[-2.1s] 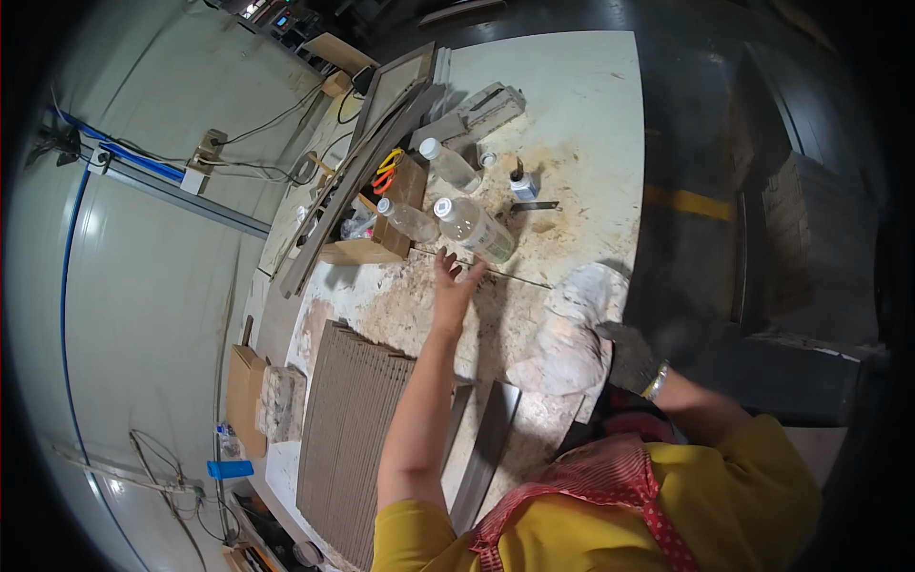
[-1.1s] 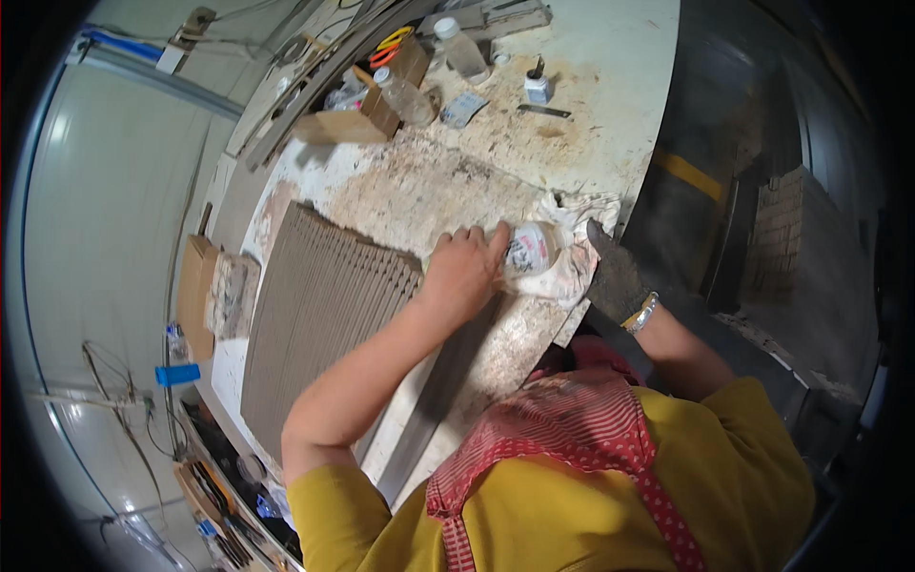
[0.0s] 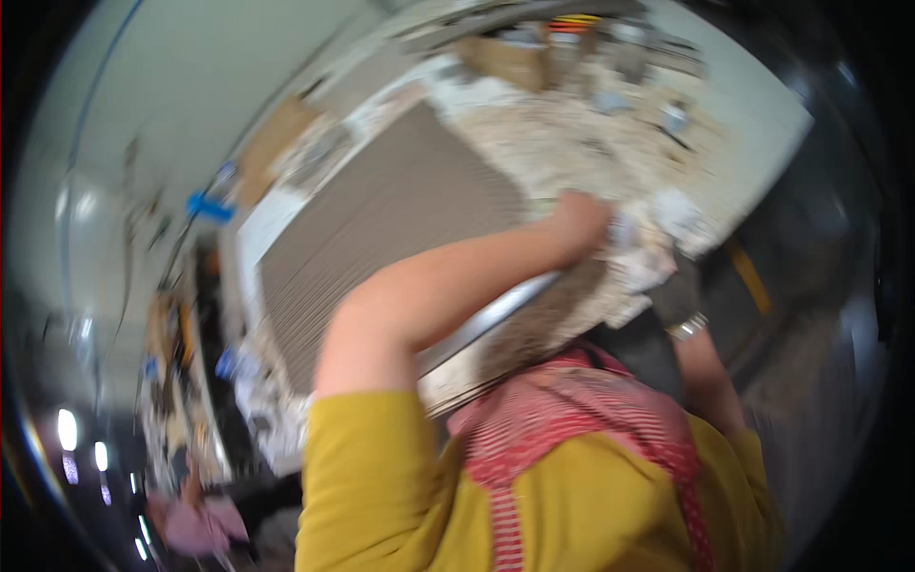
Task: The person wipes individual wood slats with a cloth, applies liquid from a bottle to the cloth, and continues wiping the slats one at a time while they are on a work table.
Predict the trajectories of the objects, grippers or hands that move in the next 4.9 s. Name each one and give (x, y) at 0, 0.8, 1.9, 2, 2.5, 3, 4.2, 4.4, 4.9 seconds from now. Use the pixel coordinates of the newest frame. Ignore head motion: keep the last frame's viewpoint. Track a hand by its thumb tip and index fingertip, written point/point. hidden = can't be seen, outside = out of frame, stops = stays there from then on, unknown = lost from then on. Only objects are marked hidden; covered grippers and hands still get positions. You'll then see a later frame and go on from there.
large clear plastic bottle with label: (603, 229) (580, 219) (594, 208) (594, 218) (583, 216) (542, 90) (502, 125) stops
stained white cloth: (655, 240) (640, 240) (654, 246) (655, 248) (663, 231) (633, 163) (461, 316) (532, 273) (511, 296)
gray-brown wood slat: (465, 333) (465, 333) (465, 333) (465, 333) (465, 333) (465, 333) (456, 356) stops
left hand: (590, 242)/(595, 225) (580, 219)/(606, 206) (594, 209)/(622, 199) (595, 218)/(624, 210) (580, 229)/(614, 197) (550, 105)/(536, 76) (386, 419)/(365, 388) stops
right hand: (655, 255)/(646, 244) (659, 250)/(648, 244) (681, 241)/(652, 226) (680, 241)/(652, 227) (691, 226)/(659, 206) (680, 171)/(659, 159) (477, 342)/(473, 314) (519, 292)/(523, 277) (503, 315)/(499, 294)

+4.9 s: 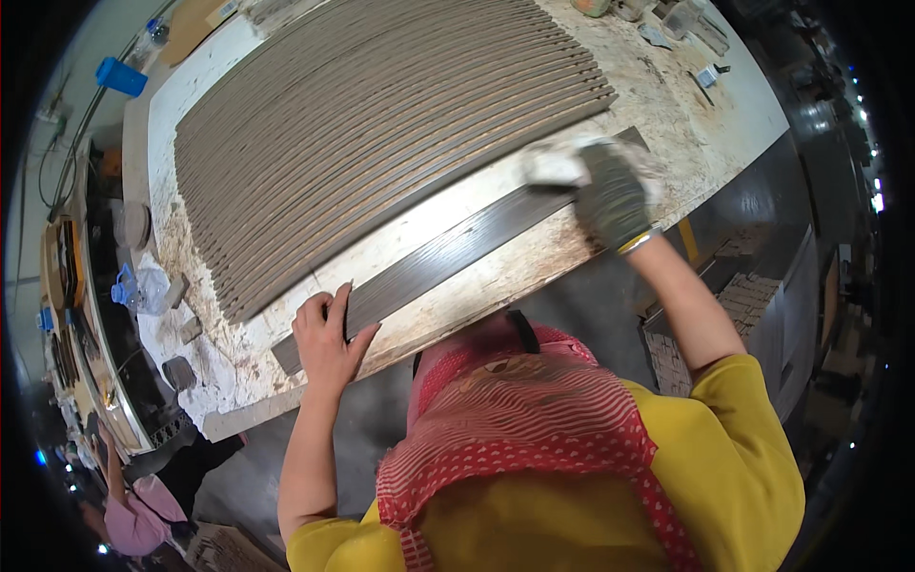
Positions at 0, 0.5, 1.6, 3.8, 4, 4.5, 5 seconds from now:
stained white cloth: (579, 169) (449, 243) (429, 261) (463, 232) (510, 205) (430, 266) (659, 174)
gray-brown wood slat: (460, 246) (453, 249) (425, 272) (428, 258) (440, 258) (444, 258) (440, 250)
left hand: (374, 327)/(345, 286) (384, 321)/(354, 282) (317, 370)/(267, 326) (331, 358)/(306, 326) (333, 356)/(308, 323) (339, 354)/(314, 320) (351, 355)/(316, 311)
right hand: (566, 189)/(559, 165) (463, 249)/(458, 228) (425, 286)/(419, 264) (458, 255)/(459, 254) (512, 223)/(511, 212) (447, 288)/(427, 263) (652, 157)/(663, 147)

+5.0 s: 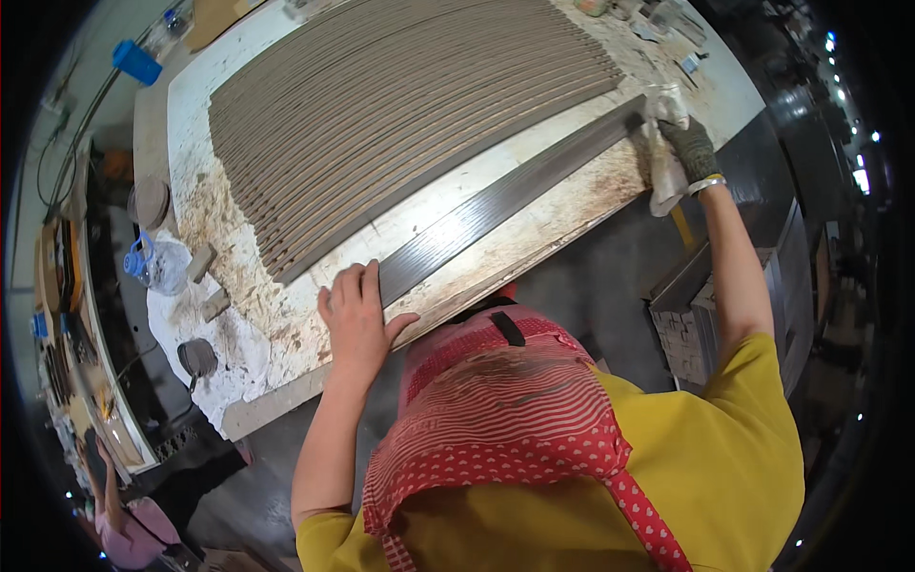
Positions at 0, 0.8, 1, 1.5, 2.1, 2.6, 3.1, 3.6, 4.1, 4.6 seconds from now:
stained white cloth: (665, 140) (515, 173) (391, 272) (442, 218) (381, 293) (400, 283) (457, 207) (390, 284) (398, 275) (435, 232)
gray-brown wood slat: (489, 207) (476, 213) (472, 213) (460, 220) (457, 223) (452, 222) (467, 220) (466, 216) (477, 206) (485, 199)
left hand: (406, 313)/(372, 265) (365, 327)/(336, 291) (364, 320)/(337, 290) (366, 324)/(316, 285) (366, 319)/(309, 284) (369, 326)/(309, 289) (369, 326)/(314, 287) (370, 327)/(313, 288) (362, 329)/(335, 295) (364, 331)/(339, 299)
right hand: (659, 124)/(665, 118) (515, 187)/(515, 161) (395, 288)/(387, 277) (446, 241)/(442, 223) (370, 318)/(359, 299) (403, 294)/(396, 280) (456, 239)/(450, 212) (387, 301)/(383, 289) (389, 302)/(386, 287) (438, 251)/(433, 237)

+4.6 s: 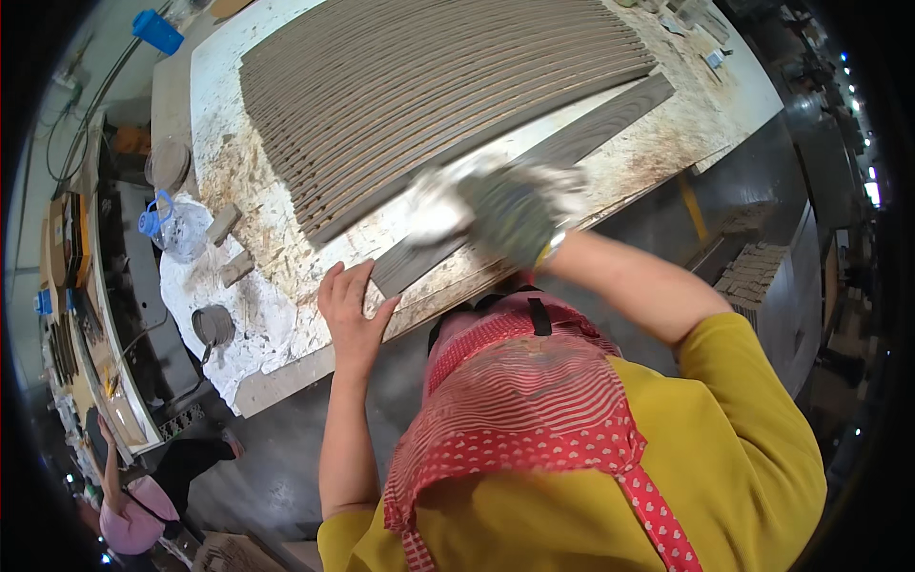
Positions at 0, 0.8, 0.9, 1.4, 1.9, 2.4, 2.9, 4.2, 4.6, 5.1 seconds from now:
stained white cloth: (475, 202) (445, 220) (464, 210) (497, 173) (561, 138) (551, 139) (552, 135) (530, 170) (503, 199) (426, 276)
gray-brown wood slat: (526, 172) (529, 173) (519, 175) (518, 179) (518, 184) (525, 176) (517, 180) (508, 189) stops
left hand: (394, 301)/(370, 266) (420, 288)/(389, 240) (423, 289)/(391, 242) unknown
right hand: (477, 220)/(471, 206) (443, 240)/(431, 224) (462, 228)/(457, 208) (502, 197)/(499, 177) (560, 140)/(558, 124) (559, 149)/(552, 124) (555, 142)/(552, 118) (529, 196)/(531, 166) (492, 226)/(494, 193) (416, 296)/(413, 276)

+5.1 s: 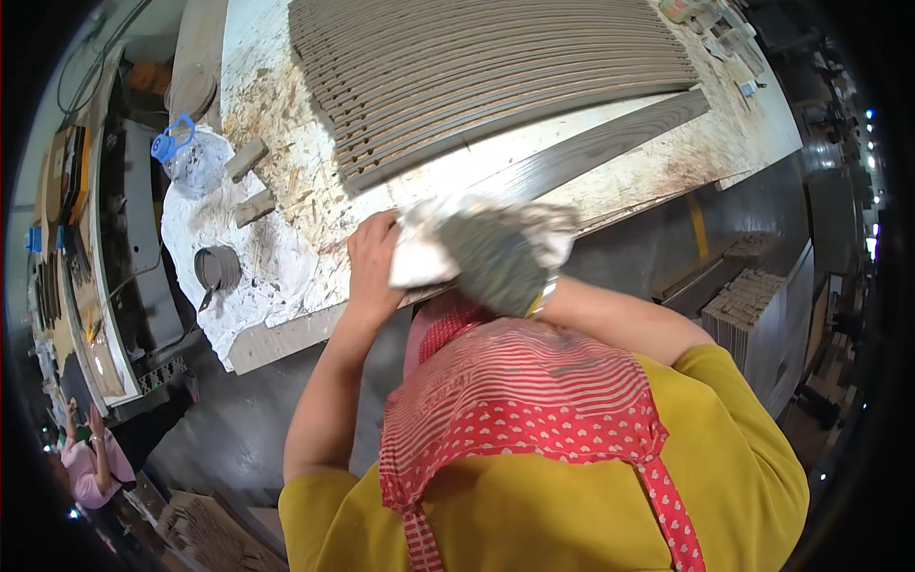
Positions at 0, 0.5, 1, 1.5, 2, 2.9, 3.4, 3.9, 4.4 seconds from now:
stained white cloth: (460, 240) (541, 178) (563, 154) (583, 141) (720, 123) (702, 133) (739, 130) (696, 104) (683, 101)
gray-brown wood slat: (553, 167) (553, 159) (545, 166) (546, 164) (554, 186) (565, 201) stops
gray-brown wood slat: (518, 119) (518, 119) (518, 119) (518, 119) (518, 119) (512, 123) (532, 143) (550, 157) (537, 162)
left hand: (423, 258)/(408, 222) (419, 266)/(404, 220) (406, 278)/(392, 231) (546, 201)/(523, 146) (528, 209)/(523, 155) (467, 180)/(440, 128) (475, 189)/(464, 145) (500, 192)/(494, 142) (508, 188)/(500, 141)
right hand: (448, 260)/(447, 239) (531, 196)/(536, 167) (563, 158)/(561, 151) (581, 157)/(578, 142) (723, 130)/(719, 115) (703, 141)/(702, 124) (739, 121)/(739, 117) (693, 104)/(693, 106) (684, 115)/(679, 104)

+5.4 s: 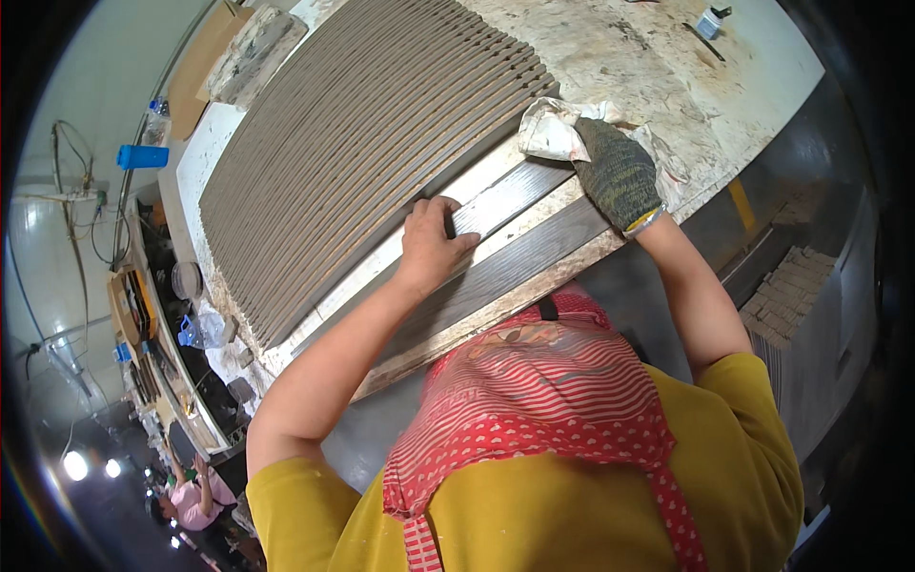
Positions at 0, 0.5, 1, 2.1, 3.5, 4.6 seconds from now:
stained white cloth: (572, 136) (567, 138) (571, 141) (608, 105) (591, 110) (593, 111)
gray-brown wood slat: (449, 237) (440, 246) (443, 244) (455, 238) (466, 228) (467, 232)
left hand: (472, 239)/(451, 209) (495, 224)/(472, 192) (493, 222)/(474, 190) (441, 237)/(430, 231) (484, 186)/(480, 193) (483, 195)/(479, 200)
right hand: (579, 160)/(580, 122) (573, 165)/(571, 125) (572, 170)/(568, 127) (609, 114)/(610, 97) (597, 125)/(602, 100) (600, 126)/(605, 100)

